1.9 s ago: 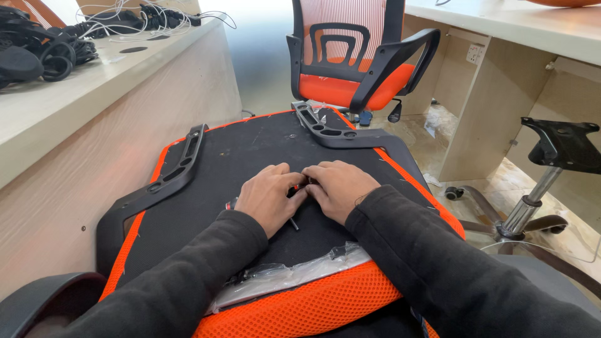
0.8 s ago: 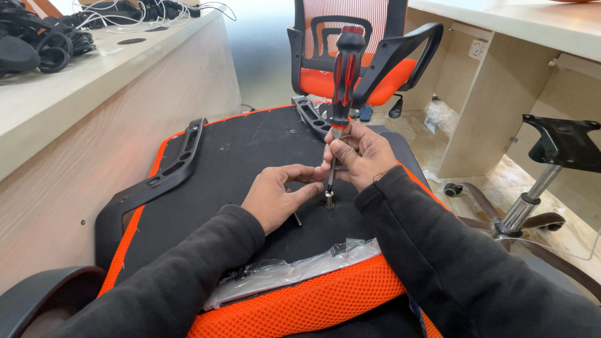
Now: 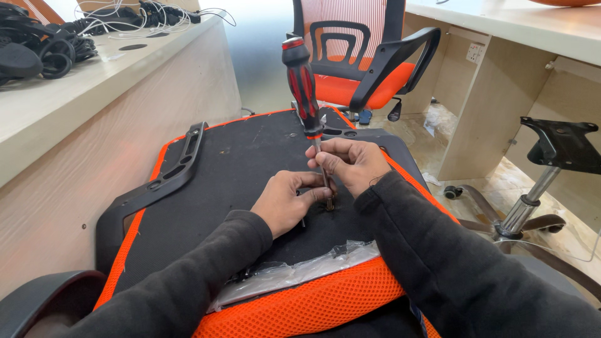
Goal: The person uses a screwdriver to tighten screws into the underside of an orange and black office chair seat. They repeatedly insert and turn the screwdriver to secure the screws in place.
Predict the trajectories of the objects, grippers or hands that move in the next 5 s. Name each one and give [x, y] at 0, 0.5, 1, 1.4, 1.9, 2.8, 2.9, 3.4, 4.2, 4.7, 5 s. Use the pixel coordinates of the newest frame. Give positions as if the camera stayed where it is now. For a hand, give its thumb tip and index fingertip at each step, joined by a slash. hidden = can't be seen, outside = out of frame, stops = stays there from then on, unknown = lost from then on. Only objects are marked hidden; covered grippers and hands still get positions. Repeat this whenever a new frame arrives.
red and black screwdriver: [311, 122] [328, 120] [323, 121] [328, 121] [318, 123] [332, 121] [326, 121] [321, 123] [329, 122] stops
left hand: [328, 193]/[333, 187] [329, 193]/[337, 185] [332, 195]/[338, 188] [333, 199]/[336, 192] [334, 193]/[341, 187] [335, 192]/[344, 185] [336, 192]/[346, 185] [335, 197]/[338, 191] [336, 196]/[339, 192] [335, 197]/[335, 192] [336, 193]/[344, 188]
right hand: [319, 156]/[311, 153] [324, 157]/[316, 158] [323, 161]/[322, 157] [326, 159]/[324, 157] [326, 155]/[319, 153] [328, 155]/[320, 156] [329, 157]/[322, 158] [325, 160]/[323, 154] [329, 156]/[325, 156] [324, 158]/[332, 156] [327, 154]/[323, 155]

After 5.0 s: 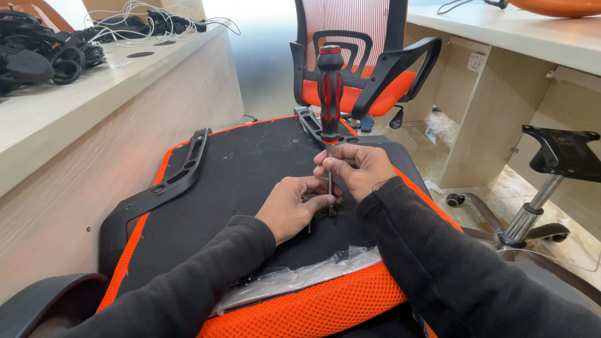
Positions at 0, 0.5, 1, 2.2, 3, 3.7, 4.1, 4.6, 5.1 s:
red and black screwdriver: [330, 128] [322, 132] [334, 131] [321, 133] [316, 138] [322, 135] [323, 134] [322, 132] [315, 135]
left hand: [334, 199]/[342, 194] [333, 203]/[336, 198] [331, 204]/[335, 197] [326, 203]/[329, 197] [326, 208]/[330, 199] [326, 203]/[332, 192] [327, 201]/[330, 194] [327, 197]/[335, 194] [326, 199]/[332, 197]
right hand: [325, 161]/[321, 162] [324, 164]/[323, 164] [323, 164]/[324, 162] [318, 165]/[320, 164] [314, 173]/[316, 170] [317, 171]/[319, 166] [319, 170]/[324, 167] [322, 165]/[317, 163] [317, 167]/[315, 166]

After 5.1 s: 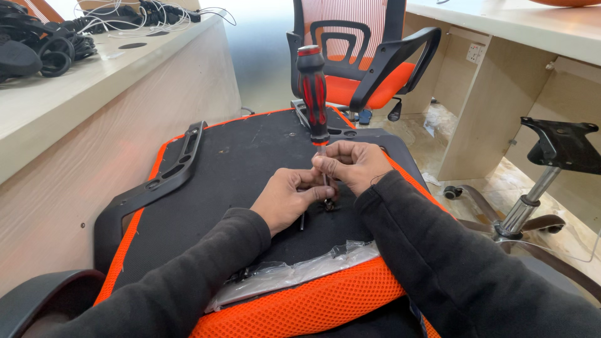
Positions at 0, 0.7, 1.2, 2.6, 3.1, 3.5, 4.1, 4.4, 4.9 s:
red and black screwdriver: [318, 128] [320, 132] [322, 131] [332, 131] [332, 129] [333, 131] [331, 133] [339, 132] [334, 132]
left hand: [329, 192]/[335, 190] [332, 199]/[336, 193] [333, 198]/[341, 193] [338, 203]/[344, 195] stops
right hand: [320, 160]/[317, 159] [319, 162]/[322, 166] [324, 162]/[318, 162] [325, 160]/[319, 160] [327, 165]/[325, 162] [325, 167]/[333, 165] [327, 167]/[331, 164] [328, 161]/[327, 159] [325, 161]/[322, 160]

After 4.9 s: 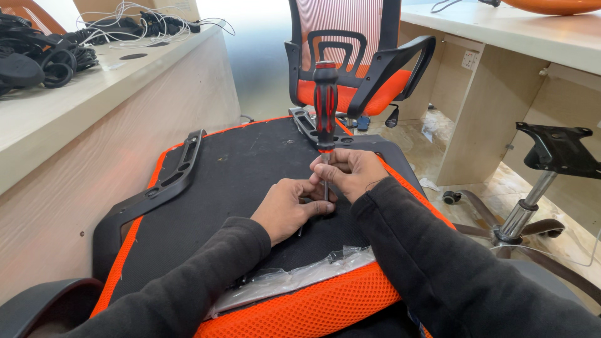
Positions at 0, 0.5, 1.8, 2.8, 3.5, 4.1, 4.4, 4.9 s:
right hand: [318, 167]/[315, 166] [322, 166]/[318, 164] [319, 170]/[320, 165] [322, 172]/[319, 168] [318, 174]/[329, 172] [323, 176]/[323, 169] [316, 170]/[317, 162] [325, 145]/[316, 145]

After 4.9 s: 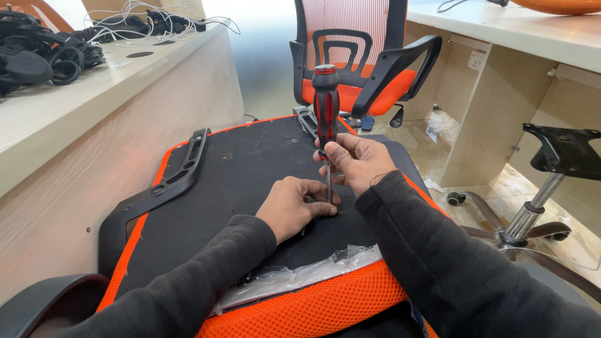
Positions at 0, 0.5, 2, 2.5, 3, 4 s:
red and black screwdriver: [328, 141] [333, 140] [306, 133] [274, 128] [210, 150] [198, 166]
black bolt: [302, 232] hidden [304, 238] [282, 228] [171, 202] [181, 218]
left hand: [333, 211]/[336, 203] [338, 207]/[339, 200] [313, 232]/[316, 219] [268, 234]/[284, 223] [165, 211]/[182, 200] [207, 230]/[204, 225]
right hand: [329, 144]/[320, 144] [324, 143]/[324, 141] [300, 139]/[301, 132] [265, 139]/[261, 130] [195, 164]/[194, 154] [197, 188]/[187, 172]

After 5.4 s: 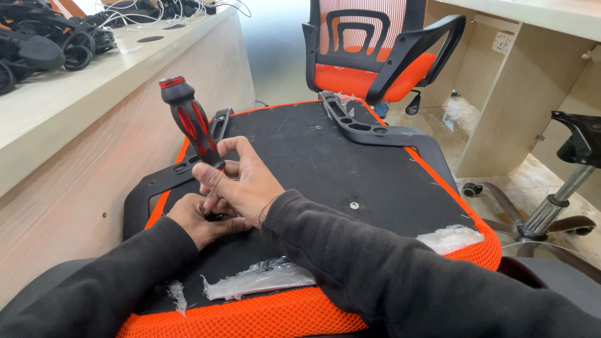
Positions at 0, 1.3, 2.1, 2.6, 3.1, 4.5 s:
left hand: [246, 225]/[243, 222] [252, 231]/[240, 222] [248, 231]/[247, 222] [249, 230]/[242, 222] [247, 227]/[246, 216] [252, 229]/[231, 233]
right hand: [206, 166]/[216, 155] [210, 159]/[199, 160] [201, 174]/[206, 155] [210, 194]/[220, 187] [215, 191]/[220, 188] [220, 185]/[228, 179]

